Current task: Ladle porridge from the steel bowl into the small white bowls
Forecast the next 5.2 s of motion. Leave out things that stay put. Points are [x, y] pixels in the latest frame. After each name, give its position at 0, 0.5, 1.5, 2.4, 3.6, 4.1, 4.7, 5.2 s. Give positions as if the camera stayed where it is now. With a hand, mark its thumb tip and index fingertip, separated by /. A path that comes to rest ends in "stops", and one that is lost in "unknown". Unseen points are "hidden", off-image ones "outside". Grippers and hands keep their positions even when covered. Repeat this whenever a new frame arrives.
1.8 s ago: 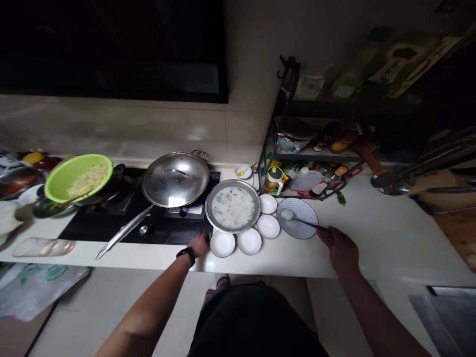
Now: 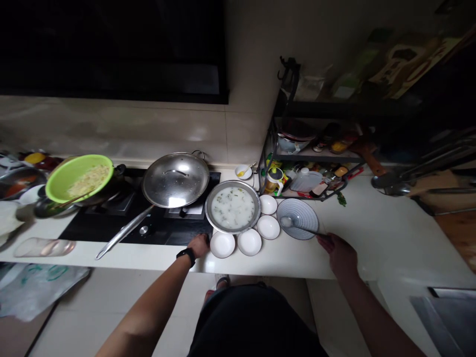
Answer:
steel ladle: [306, 229] [278, 211] [310, 223] [261, 212] [306, 228] [253, 212] [308, 219] [304, 222]
right hand: [329, 231]/[330, 236] [298, 207]/[299, 211] [322, 233]/[319, 231] [275, 214]/[271, 215] [333, 232]/[334, 236] [266, 219]/[261, 218] [314, 228]/[310, 226] [327, 226]/[328, 230]

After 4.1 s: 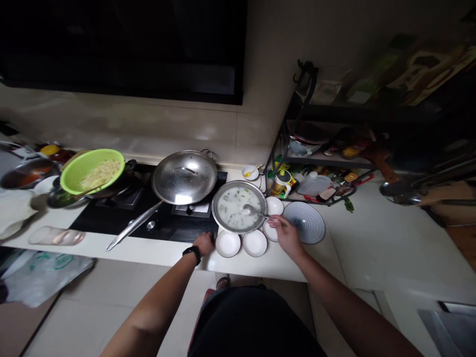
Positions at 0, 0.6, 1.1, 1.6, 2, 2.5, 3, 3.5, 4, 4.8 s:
steel ladle: [261, 213] [315, 223] [312, 226] [258, 209] [298, 212] [314, 234] [285, 215] [260, 209] [270, 216] [294, 209]
right hand: [274, 221]/[268, 219] [322, 233]/[317, 230] [336, 231]/[336, 235] [268, 220]/[261, 218] [309, 227]/[301, 222] [333, 239]/[331, 240] [303, 215]/[300, 218] [268, 224]/[258, 220] [282, 210]/[283, 214] [307, 208]/[305, 211]

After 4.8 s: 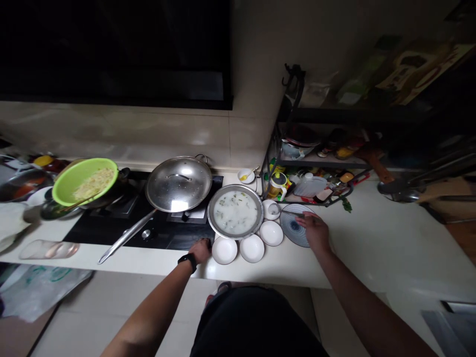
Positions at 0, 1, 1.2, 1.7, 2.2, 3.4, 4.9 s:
steel ladle: [290, 212] [264, 222] [269, 222] [286, 227] [286, 240] [283, 229] [266, 225]
right hand: [303, 211]/[301, 214] [275, 219]/[273, 221] [280, 217]/[280, 220] [306, 226]/[305, 229] [297, 253]/[291, 249] [304, 231]/[302, 235] [280, 220]/[280, 224]

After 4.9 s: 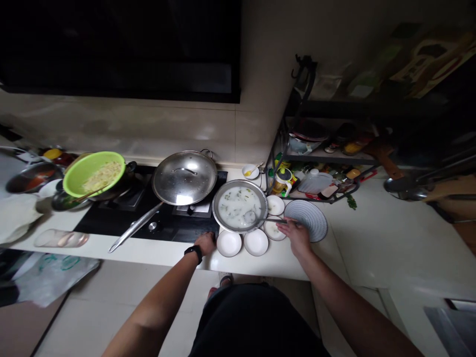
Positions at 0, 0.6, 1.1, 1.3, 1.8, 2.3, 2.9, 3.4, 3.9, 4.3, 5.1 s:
steel ladle: [271, 219] [319, 223] [309, 225] [282, 217] [272, 219] [292, 211] [280, 209] [270, 218] [295, 216] [319, 227] [266, 213]
right hand: [285, 215]/[284, 218] [344, 227]/[342, 231] [318, 247]/[308, 241] [295, 237]/[285, 231] [284, 216]/[282, 219] [312, 212]/[311, 216] [287, 224]/[279, 220] [281, 213]/[279, 217] [317, 218]/[317, 222] [338, 231]/[334, 232] [275, 213]/[273, 215]

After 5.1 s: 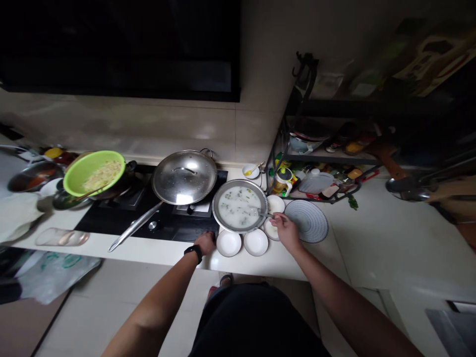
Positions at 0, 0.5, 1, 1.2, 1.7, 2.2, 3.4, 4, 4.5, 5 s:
steel ladle: [266, 213] [276, 213] [296, 207] [289, 207] [267, 212] [270, 217] [268, 218] [266, 222] [284, 241] [267, 251]
right hand: [275, 214]/[273, 215] [293, 210]/[293, 213] [312, 204]/[312, 208] [298, 210]/[296, 209] [276, 219]/[272, 218] [285, 212]/[285, 216] [280, 228]/[272, 225] [281, 218]/[280, 221] [300, 236]/[298, 238] [284, 272]/[269, 266]

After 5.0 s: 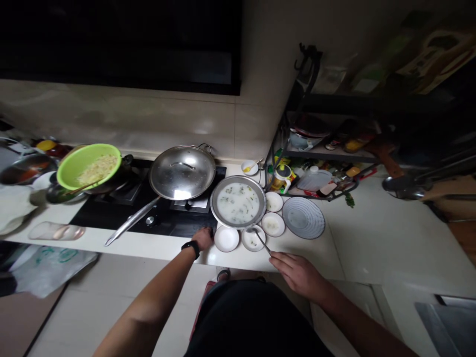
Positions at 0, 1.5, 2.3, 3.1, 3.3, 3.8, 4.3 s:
steel ladle: [265, 246] [277, 236] [264, 214] [272, 214] [285, 208] [284, 204] [260, 211]
right hand: [281, 267]/[266, 261] [297, 232]/[294, 233] [273, 225]/[266, 222] [288, 210]/[287, 214] [303, 206]/[304, 211] [291, 215]/[286, 212] [271, 212]/[269, 213]

